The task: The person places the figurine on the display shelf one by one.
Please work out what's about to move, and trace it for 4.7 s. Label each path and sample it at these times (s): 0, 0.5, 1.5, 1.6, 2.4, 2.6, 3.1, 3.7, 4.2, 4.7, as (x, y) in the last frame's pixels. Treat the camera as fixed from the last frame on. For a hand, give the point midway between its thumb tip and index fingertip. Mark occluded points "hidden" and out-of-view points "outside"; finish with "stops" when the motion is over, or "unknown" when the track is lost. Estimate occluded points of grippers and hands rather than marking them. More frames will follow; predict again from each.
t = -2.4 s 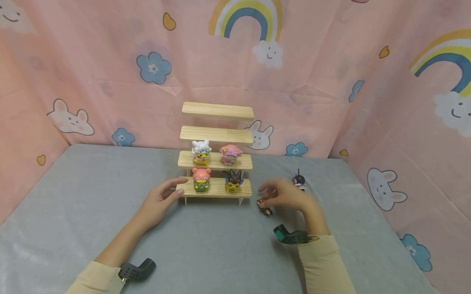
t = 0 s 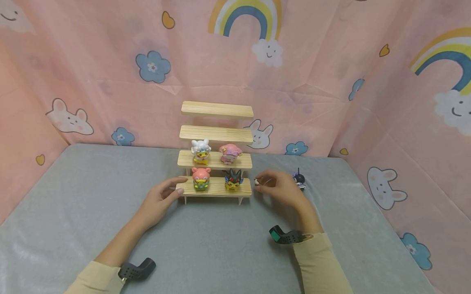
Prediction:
small brown animal figurine: (262, 182) (261, 179) (270, 155) (270, 156) (265, 143) (256, 135) (244, 128) (237, 128) stops
right hand: (262, 184) (263, 181) (276, 153) (276, 153) (271, 141) (263, 133) (249, 123) (242, 124) stops

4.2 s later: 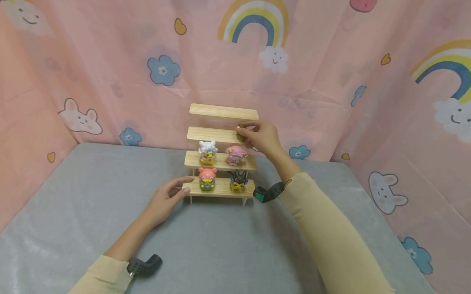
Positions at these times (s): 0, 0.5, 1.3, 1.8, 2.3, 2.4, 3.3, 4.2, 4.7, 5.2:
right hand: (245, 128) (244, 128) (245, 132) (249, 128) (243, 129) (243, 129) (294, 131) (316, 160) (305, 174) (306, 179)

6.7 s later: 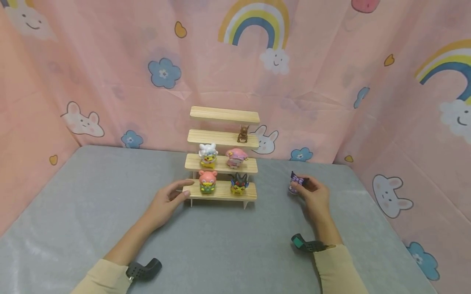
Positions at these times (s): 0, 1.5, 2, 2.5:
black and purple figurine: (296, 183) (238, 122) (218, 120) (214, 125)
right hand: (300, 179) (243, 124) (223, 121) (220, 126)

